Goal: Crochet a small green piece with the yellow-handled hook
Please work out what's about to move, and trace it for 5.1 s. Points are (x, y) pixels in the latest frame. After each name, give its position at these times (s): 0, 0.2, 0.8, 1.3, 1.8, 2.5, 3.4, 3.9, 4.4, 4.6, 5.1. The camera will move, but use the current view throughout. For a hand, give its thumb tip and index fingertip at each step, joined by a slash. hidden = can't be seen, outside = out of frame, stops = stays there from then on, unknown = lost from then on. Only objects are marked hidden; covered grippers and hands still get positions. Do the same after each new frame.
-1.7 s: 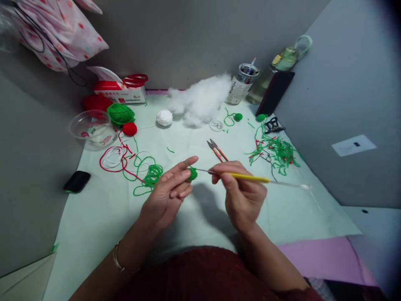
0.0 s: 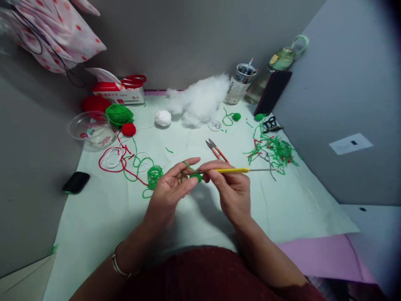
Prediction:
yellow-handled crochet hook: (232, 171) (233, 160) (245, 179) (221, 199) (232, 160) (233, 169) (234, 160) (239, 169) (241, 168) (236, 174) (230, 171)
right hand: (210, 168)/(202, 169) (218, 163)/(208, 168) (213, 176)/(202, 173) (205, 179)/(195, 174) (216, 163)/(206, 168) (212, 168)/(202, 169) (215, 164)/(205, 169) (214, 171)/(203, 173) (217, 170)/(205, 171) (205, 174)/(195, 171) (210, 169)/(202, 170)

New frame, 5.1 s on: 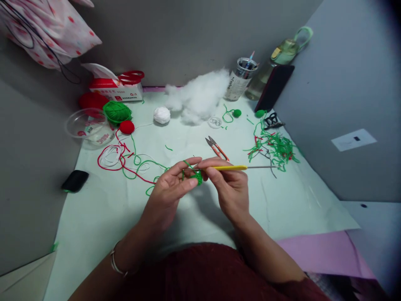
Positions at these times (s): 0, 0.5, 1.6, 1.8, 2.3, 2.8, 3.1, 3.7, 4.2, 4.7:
yellow-handled crochet hook: (230, 168) (236, 181) (231, 172) (233, 159) (212, 210) (226, 187) (245, 164) (234, 180) (232, 168) (240, 168)
small green crochet piece: (197, 178) (188, 175) (195, 177) (195, 177) (192, 180) (194, 179) (189, 174) (188, 176) (194, 178) (190, 179)
left hand: (198, 176)/(198, 159) (195, 177)/(188, 157) (197, 175)/(196, 158) (198, 177)/(196, 161) (198, 176)/(194, 157) (198, 175)/(193, 155) (193, 171)/(193, 157) (194, 176)/(189, 158) (195, 175)/(193, 156) (194, 175)/(189, 155)
right hand: (209, 166)/(201, 167) (206, 178)/(194, 175) (209, 169)/(200, 170) (215, 161)/(207, 166) (202, 181)/(190, 180) (199, 177)/(190, 174) (216, 167)/(205, 168) (204, 177)/(194, 175) (210, 169)/(199, 170) (218, 170)/(206, 172)

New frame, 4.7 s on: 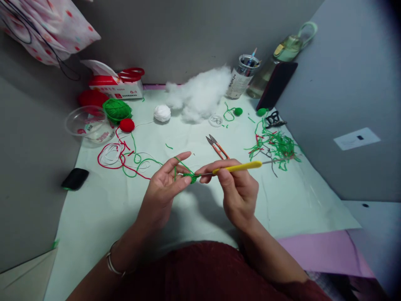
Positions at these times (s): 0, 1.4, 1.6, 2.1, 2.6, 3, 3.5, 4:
yellow-handled crochet hook: (241, 166) (250, 169) (234, 168) (243, 177) (233, 169) (248, 166) (237, 160) (238, 188)
left hand: (194, 174)/(189, 153) (193, 170)/(195, 157) (199, 174)/(198, 158) (197, 175)/(191, 157) (199, 175)/(196, 155) stops
right hand: (219, 168)/(207, 171) (219, 169)/(210, 166) (212, 166)/(204, 166) (210, 175)/(198, 173) (213, 167)/(202, 169) (218, 167)/(207, 166) (219, 161)/(208, 166) (210, 176)/(199, 172)

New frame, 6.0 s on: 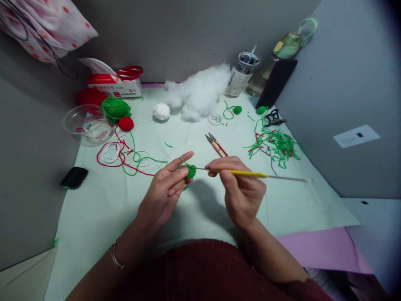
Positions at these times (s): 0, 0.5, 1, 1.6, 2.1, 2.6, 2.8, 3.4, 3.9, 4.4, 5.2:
yellow-handled crochet hook: (247, 174) (229, 185) (233, 156) (238, 188) (221, 211) (233, 167) (237, 168) (237, 166) (242, 162) (231, 165) (213, 210)
small green crochet piece: (190, 171) (196, 174) (195, 175) (190, 173) (193, 171) (196, 177) (194, 174) (196, 173) (191, 173) (198, 175) (193, 174)
left hand: (194, 169)/(196, 155) (196, 169)/(197, 157) (197, 172)/(196, 156) (194, 174)/(190, 157) (197, 171)/(193, 153) (200, 175)/(200, 159) (200, 174)/(198, 154) (198, 169)/(196, 153) (196, 169)/(191, 150) (199, 171)/(197, 153) (198, 173)/(194, 155)
right hand: (217, 170)/(205, 169) (207, 172)/(198, 167) (217, 159)/(207, 163) (206, 182)/(195, 175) (199, 183)/(188, 177) (212, 166)/(202, 168) (214, 167)/(204, 168) (207, 167)/(201, 166) (212, 166)/(204, 166) (209, 163)/(202, 164) (201, 180)/(190, 177)

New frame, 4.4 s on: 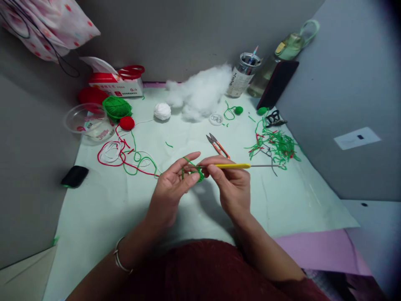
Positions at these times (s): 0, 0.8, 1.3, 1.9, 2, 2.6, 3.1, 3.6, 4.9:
yellow-handled crochet hook: (232, 166) (214, 210) (226, 191) (235, 157) (236, 156) (252, 172) (227, 196) (235, 158) (246, 165)
small green crochet piece: (199, 175) (194, 174) (195, 175) (197, 175) (194, 174) (194, 173) (197, 181) (196, 175) (188, 171)
right hand: (210, 163)/(203, 164) (202, 180)/(191, 177) (201, 175)/(191, 171) (216, 159)/(207, 163) (217, 159)/(208, 165) (218, 170)/(206, 169) (206, 174)/(197, 169) (218, 159)/(209, 163) (216, 167)/(206, 167)

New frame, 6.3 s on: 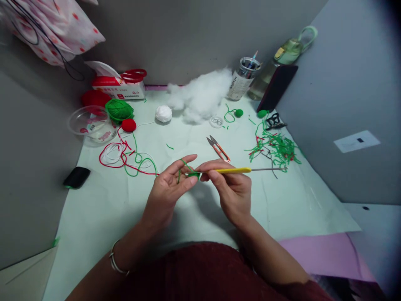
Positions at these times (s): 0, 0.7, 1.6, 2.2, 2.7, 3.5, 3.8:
yellow-handled crochet hook: (233, 171) (234, 160) (236, 166) (231, 171) (241, 168) (219, 205) (234, 171)
right hand: (207, 171)/(196, 171) (216, 163)/(207, 166) (215, 166)/(205, 169) (212, 168)/(203, 170) (214, 171)/(203, 172) (204, 178)/(194, 173) (212, 168)/(204, 169)

